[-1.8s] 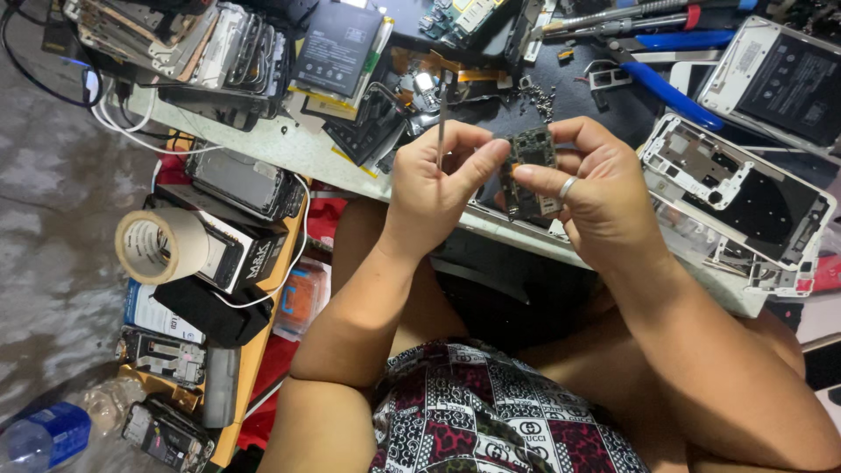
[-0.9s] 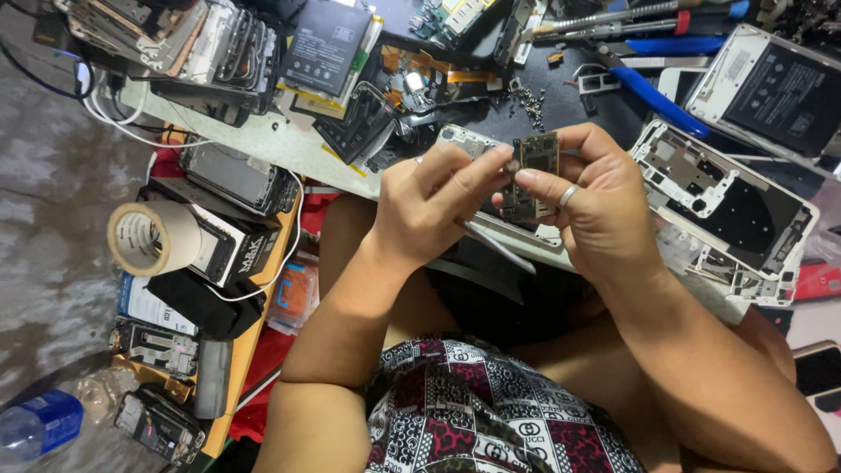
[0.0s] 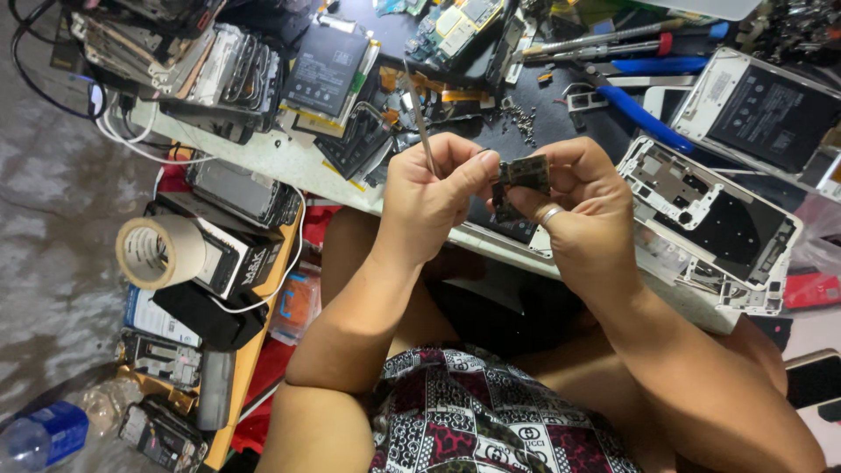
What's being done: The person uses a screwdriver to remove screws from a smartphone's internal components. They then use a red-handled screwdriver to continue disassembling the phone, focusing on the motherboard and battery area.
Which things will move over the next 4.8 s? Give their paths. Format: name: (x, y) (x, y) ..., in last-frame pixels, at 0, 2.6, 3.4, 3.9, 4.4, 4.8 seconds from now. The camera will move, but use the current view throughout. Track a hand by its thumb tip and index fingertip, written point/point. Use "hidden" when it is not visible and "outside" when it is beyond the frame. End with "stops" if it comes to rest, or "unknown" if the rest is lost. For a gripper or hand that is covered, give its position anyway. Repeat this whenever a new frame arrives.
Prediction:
small green circuit board: (522, 185) (520, 184) (520, 192) (524, 196) (527, 187) (516, 209)
slim metal tweezers: (419, 121) hidden (462, 127) (465, 122) (454, 125) (472, 134)
right hand: (519, 197)/(535, 168) (524, 184)/(524, 144) (524, 195)/(514, 154) (533, 192)/(520, 156) (530, 184)/(524, 149) (531, 200)/(514, 168)

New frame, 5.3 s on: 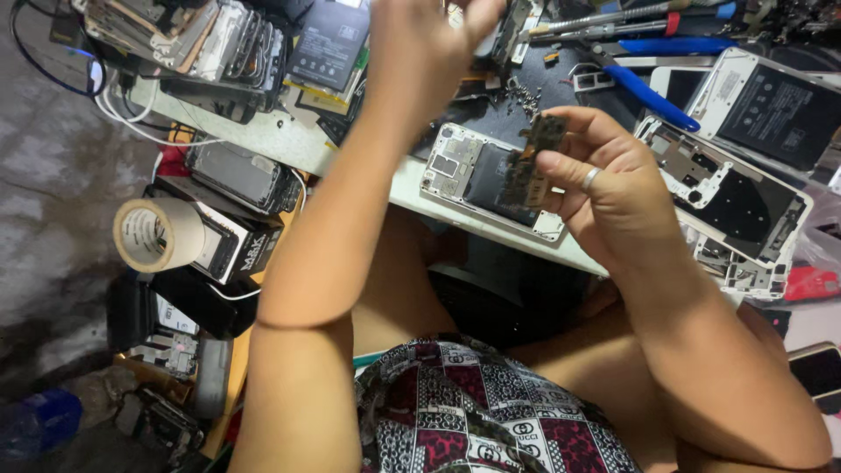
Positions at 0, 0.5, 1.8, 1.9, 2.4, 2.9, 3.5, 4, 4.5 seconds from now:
small green circuit board: (532, 163) (543, 153) (463, 159) (485, 169) (502, 168) (507, 173) (499, 192) (707, 67) (717, 68)
slim metal tweezers: hidden hidden (394, 132) (415, 139) (426, 130) (435, 133) (434, 150) (492, 54) (445, 45)
right hand: (548, 158)/(543, 120) (561, 157)/(576, 117) (782, 134)/(816, 85) (672, 170)/(693, 119) (519, 186)/(527, 134) (526, 188)/(531, 141) (512, 202)/(506, 174) (731, 97)/(780, 56) (753, 86)/(768, 71)

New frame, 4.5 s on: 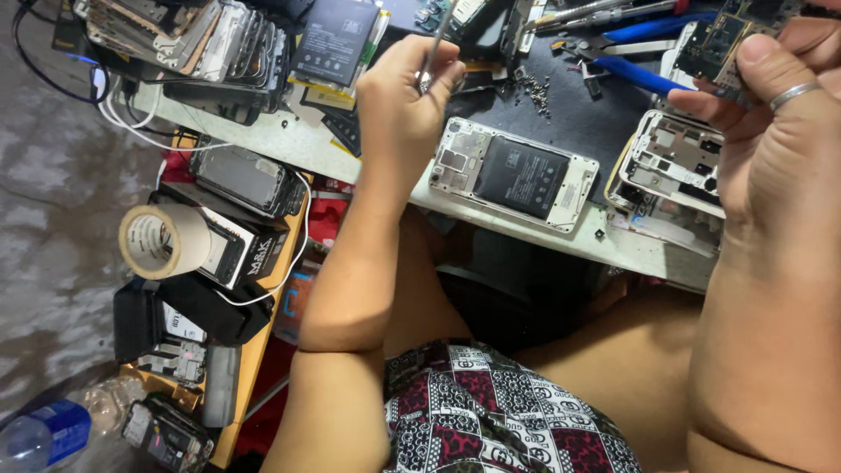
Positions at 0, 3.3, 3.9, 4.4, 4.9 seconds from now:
slim metal tweezers: (438, 39) hidden (379, 163) (399, 166) (399, 187)
left hand: (456, 60)/(447, 46) (408, 9)/(401, 26) (388, 157)/(419, 150) (432, 149)/(444, 136) (442, 157)/(448, 140)
right hand: (759, 66)/(775, 50) (560, 121)/(583, 84) (499, 210)/(501, 151) (496, 209)/(516, 136) (497, 209)/(522, 135)

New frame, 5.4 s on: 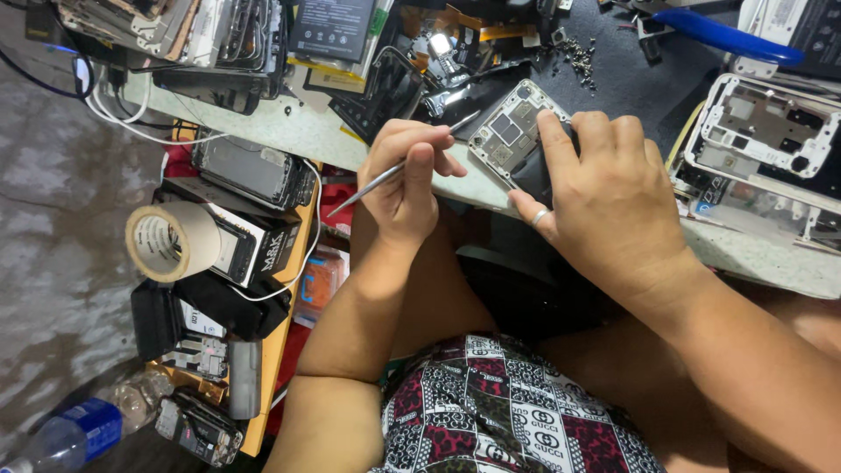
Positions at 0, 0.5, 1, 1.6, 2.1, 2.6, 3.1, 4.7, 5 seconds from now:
slim metal tweezers: (398, 167) (396, 172) (398, 175) (422, 183) (425, 177) (424, 174) (394, 163) hidden hidden
opened white smartphone with black battery: (532, 155) (531, 145) (537, 147) (538, 149) (543, 160) (559, 172) (553, 179) stops
left hand: (422, 149)/(442, 133) (438, 147)/(449, 136) (444, 146)/(454, 135) (479, 164)/(478, 148) (476, 152)/(475, 135) (473, 145)/(472, 131) (447, 134)/(458, 126) outside unknown
right hand: (518, 202)/(548, 117) (517, 201)/(524, 125) (530, 207)/(517, 158) (527, 212)/(521, 165) (547, 210)/(525, 173) (521, 233)/(513, 196) (518, 255)/(505, 221) outside outside

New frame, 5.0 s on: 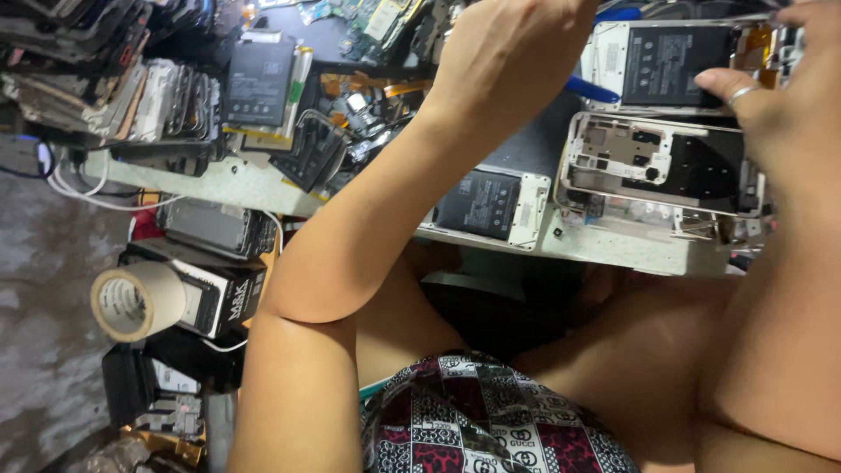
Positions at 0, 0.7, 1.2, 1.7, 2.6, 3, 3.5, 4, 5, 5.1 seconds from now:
opened white smartphone with black battery: (476, 204) (476, 204) (446, 193) (446, 191) (450, 190) stops
red-capped metal screwdriver: hidden (344, 127) (350, 131) (369, 134) (397, 131) (404, 128) (401, 127) (403, 116) (403, 119) (399, 122)
right hand: (714, 88)/(776, 39) (446, 230)/(429, 176) (438, 234)/(420, 180) (439, 238)/(419, 181) (438, 233)/(422, 181) (439, 235)/(423, 182) (438, 234)/(423, 178) (437, 233)/(424, 179) (436, 235)/(428, 182) (436, 235)/(431, 183)

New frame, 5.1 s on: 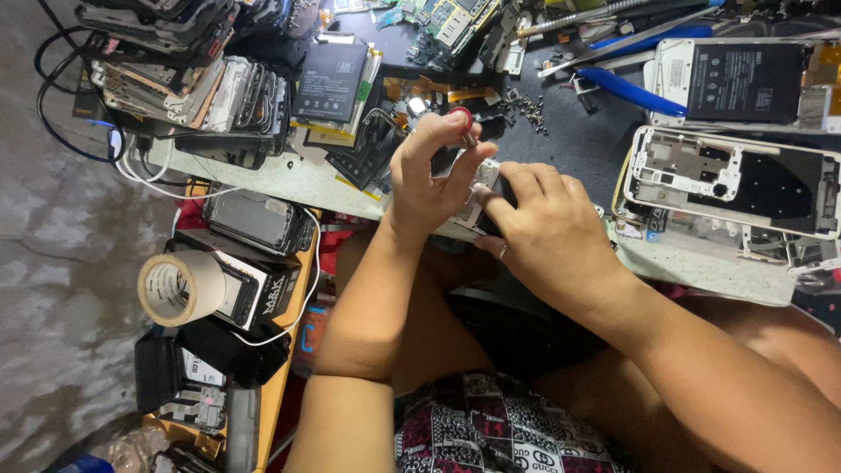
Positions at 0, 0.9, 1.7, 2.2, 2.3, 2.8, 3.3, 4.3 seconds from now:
left hand: (490, 143)/(461, 114) (485, 143)/(460, 116) (484, 144)/(454, 113) (488, 146)/(450, 115) (483, 146)/(441, 118) (483, 145)/(446, 118) (478, 150)/(431, 123) (489, 156)/(459, 124)
right hand: (484, 245)/(486, 193) (491, 196)/(493, 175) (492, 177)/(500, 147) (491, 174)/(499, 153) (490, 175)/(499, 153) (491, 176)/(498, 154) (491, 173)/(496, 153) (506, 180)/(507, 157)

